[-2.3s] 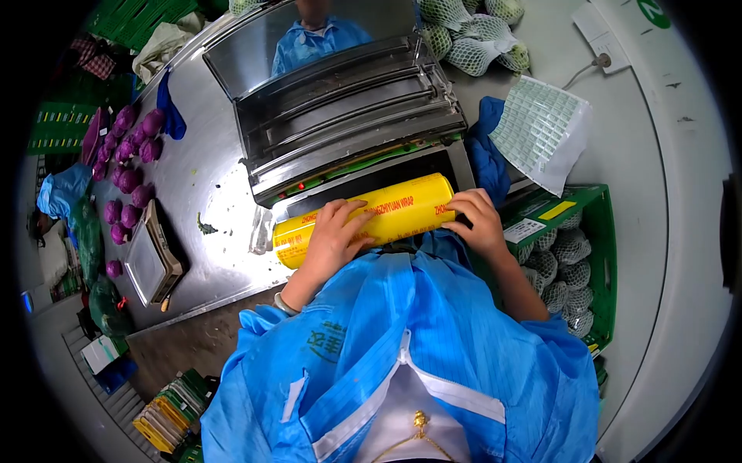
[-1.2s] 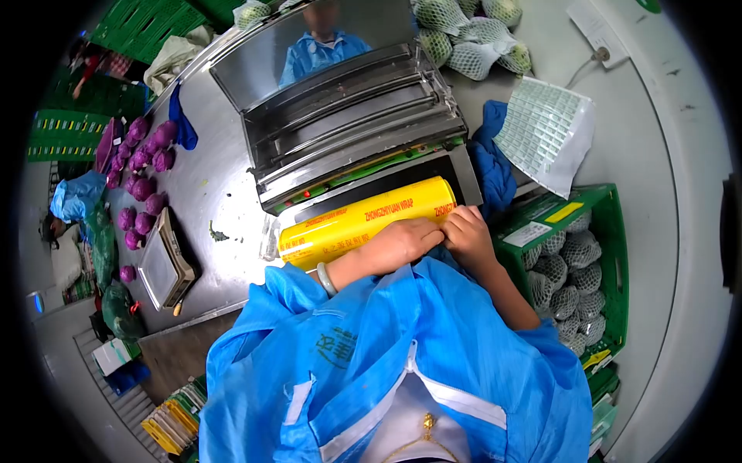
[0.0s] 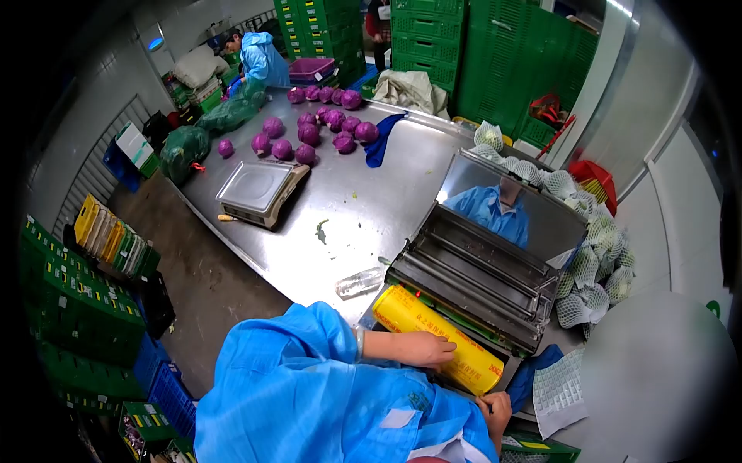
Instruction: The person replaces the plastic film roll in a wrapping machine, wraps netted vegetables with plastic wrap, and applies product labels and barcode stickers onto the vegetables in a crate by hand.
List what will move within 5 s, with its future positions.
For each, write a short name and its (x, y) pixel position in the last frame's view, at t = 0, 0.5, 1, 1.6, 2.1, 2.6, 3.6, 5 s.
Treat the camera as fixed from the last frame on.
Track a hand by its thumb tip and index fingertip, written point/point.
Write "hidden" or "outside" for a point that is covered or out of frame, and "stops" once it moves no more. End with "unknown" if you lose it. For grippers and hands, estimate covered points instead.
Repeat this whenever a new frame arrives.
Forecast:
yellow plastic film roll: (438, 339) (437, 342) (436, 340) (436, 339) (445, 333) (489, 261) stops
left hand: (437, 364)/(442, 356) (419, 357)/(422, 350) (401, 347)/(402, 340) (380, 333)/(383, 328) (398, 321)/(394, 316) (450, 248)/(446, 243) (422, 295)/(423, 292) (500, 186)/(504, 162)
right hand: (476, 400)/(485, 404) (475, 403)/(483, 406) (476, 404)/(485, 407) (476, 402)/(483, 404) (494, 368)/(498, 373) (542, 285)/(545, 290) (540, 348)/(541, 350) (447, 370)/(450, 370)

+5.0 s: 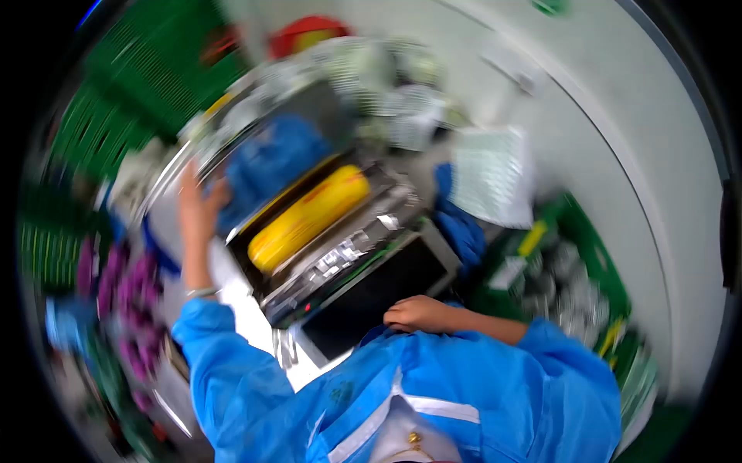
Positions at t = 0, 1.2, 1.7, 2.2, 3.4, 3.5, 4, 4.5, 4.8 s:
steel wrapping machine lid: (272, 156) (305, 213) stops
cabbage in white foam net: hidden (286, 157) (280, 153) (295, 212) (306, 215) (306, 215) (295, 201) (316, 232) (361, 300)
left hand: (220, 185)/(198, 166) (273, 200)/(261, 174) (274, 161)/(264, 148) (284, 220)/(271, 217) (292, 288)/(287, 294) (288, 293)/(288, 299) (257, 205)/(258, 205) (288, 227)/(294, 219) (319, 280)/(341, 291)
right hand: (394, 330)/(396, 325) (390, 311)/(391, 306) (372, 304)/(370, 298) (309, 226)/(304, 183) (374, 226)/(384, 224) (377, 226)/(387, 228) (310, 165)/(313, 167) (317, 210)/(327, 217) (366, 286)/(383, 285)

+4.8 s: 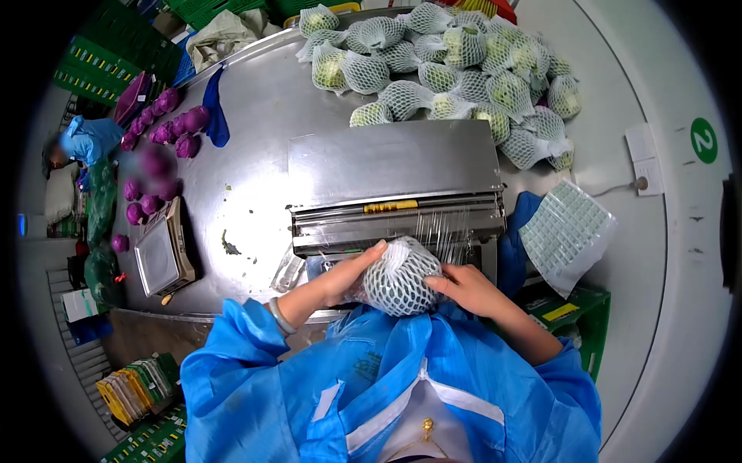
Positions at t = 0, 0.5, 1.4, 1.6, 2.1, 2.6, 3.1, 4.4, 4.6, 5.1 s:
cabbage in white foam net: (401, 277) (410, 287) (395, 368) (409, 383) (502, 406) (530, 448) (511, 435) (525, 441) stops
strip of product labels: hidden hidden hidden hidden hidden hidden hidden (511, 414) (506, 398) (543, 364)
green and white label: hidden hidden hidden hidden hidden hidden hidden (512, 397) (576, 355) (576, 310)
left hand: (383, 242)/(389, 258) (359, 291)/(365, 302) (441, 321)/(432, 321) (458, 340)/(456, 339) (520, 373)/(510, 376) (519, 434)/(529, 432) (507, 424)/(520, 422) (508, 417)/(514, 404) (505, 399)/(505, 392) (542, 370)/(540, 363)
right hand: (427, 277)/(435, 279) (452, 283)/(456, 297) (439, 353)/(425, 351) (467, 386)/(463, 371) (509, 436)/(532, 408) (525, 453)/(546, 452) (507, 440)/(530, 431) (526, 416)/(531, 411) (588, 376)/(590, 373) (576, 325)/(581, 319)

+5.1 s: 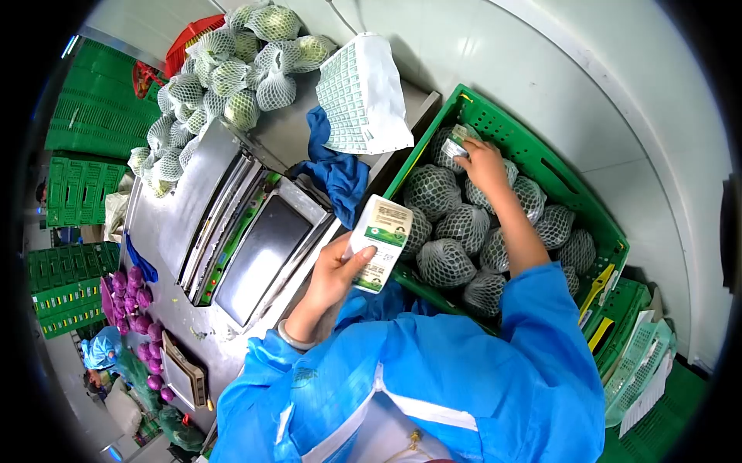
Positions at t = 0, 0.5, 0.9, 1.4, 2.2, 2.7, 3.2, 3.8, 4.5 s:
strip of product labels: (377, 243) (396, 259) (353, 275) (329, 266) (343, 266) (344, 285) (396, 287) (423, 297) (421, 290)
green and white label: hidden (399, 260) (437, 186) stops
green and white label: hidden hidden hidden hidden (357, 263) (401, 235) (404, 225) stops
green and white label: hidden hidden hidden hidden hidden hidden (445, 261) (462, 278) (468, 279)
left hand: (373, 251)/(379, 245) (393, 250)/(381, 255) (353, 254)/(341, 231) (321, 260)/(314, 255) (329, 258)/(318, 262) (337, 274)/(338, 262) (367, 279)/(354, 293) (414, 288)/(421, 283) (412, 277)/(411, 274)
right hand: (456, 155)/(460, 143) (415, 248)/(423, 240) (444, 188)/(453, 171) (348, 209)/(347, 195) (358, 260)/(360, 247) (407, 244)/(413, 229) (475, 272)/(480, 263) (451, 303)/(455, 274) (477, 242)/(484, 220)

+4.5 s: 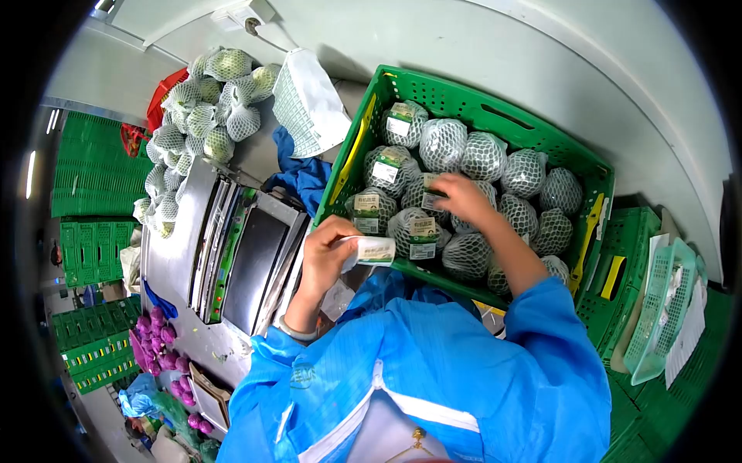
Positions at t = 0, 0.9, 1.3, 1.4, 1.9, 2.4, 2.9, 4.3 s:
strip of product labels: (370, 251) (370, 227) (384, 224) (384, 230) (389, 240) (401, 249) (415, 254) (457, 277)
green and white label: hidden hidden (384, 228) (401, 211) (485, 153) stops
green and white label: hidden hidden hidden hidden hidden (483, 183) (477, 203) (477, 203)
green and white label: hidden hidden hidden hidden hidden hidden (415, 253) (478, 259)
left hand: (358, 240)/(354, 237) (361, 209)/(364, 196) (376, 202)/(377, 201) (377, 204)/(368, 211) (380, 219)/(388, 212) (389, 225)/(368, 237) (405, 235)/(406, 233) (447, 252)/(427, 256)
right hand: (437, 204)/(438, 180) (441, 151)/(448, 129) (401, 207)/(404, 197) (437, 179)/(438, 173) (465, 178)/(470, 162) (483, 186)/(487, 179) (438, 252)/(439, 233) (551, 261)/(557, 251)

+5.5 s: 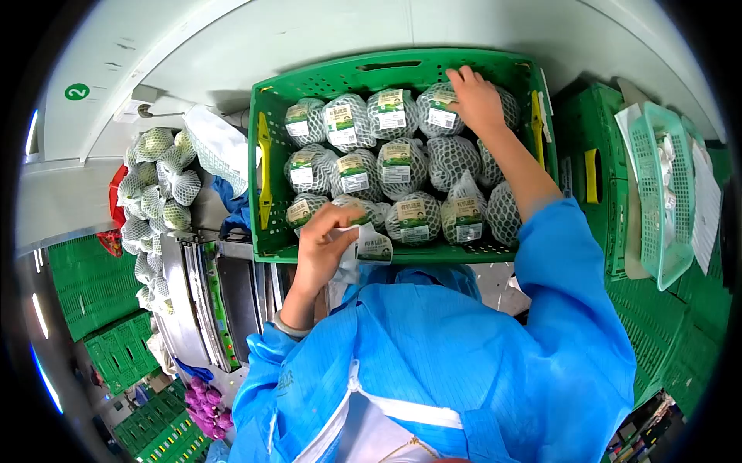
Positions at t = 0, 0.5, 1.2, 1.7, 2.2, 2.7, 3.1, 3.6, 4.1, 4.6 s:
strip of product labels: (366, 247) (371, 231) (359, 231) (374, 242) (369, 235) (363, 241) (369, 236) (404, 242) (425, 245) (342, 255)
green and white label: hidden (375, 230) (491, 98) stops
green and white label: hidden hidden hidden (508, 135) (501, 146) (502, 150) stops
green and white label: hidden hidden hidden hidden hidden (454, 135) (442, 160) stops
green and white label: hidden hidden hidden hidden hidden hidden hidden hidden (555, 189) (512, 210)
left hand: (356, 233)/(354, 218) (362, 205)/(355, 210) (350, 207)/(352, 197) (353, 211)/(336, 222) (364, 213)/(363, 207) (353, 215)/(340, 221) (361, 218)/(365, 206) (398, 222)/(411, 217) (391, 212)/(372, 223) (326, 254)/(329, 243)
right hand: (453, 107)/(448, 85) (386, 211)/(386, 200) (448, 127)/(449, 108) (504, 138)/(511, 127) (461, 170)/(465, 146) (453, 140)/(461, 126) (428, 181)/(427, 164) (456, 225)/(456, 199) (537, 204)/(545, 189) (504, 221)/(500, 199)

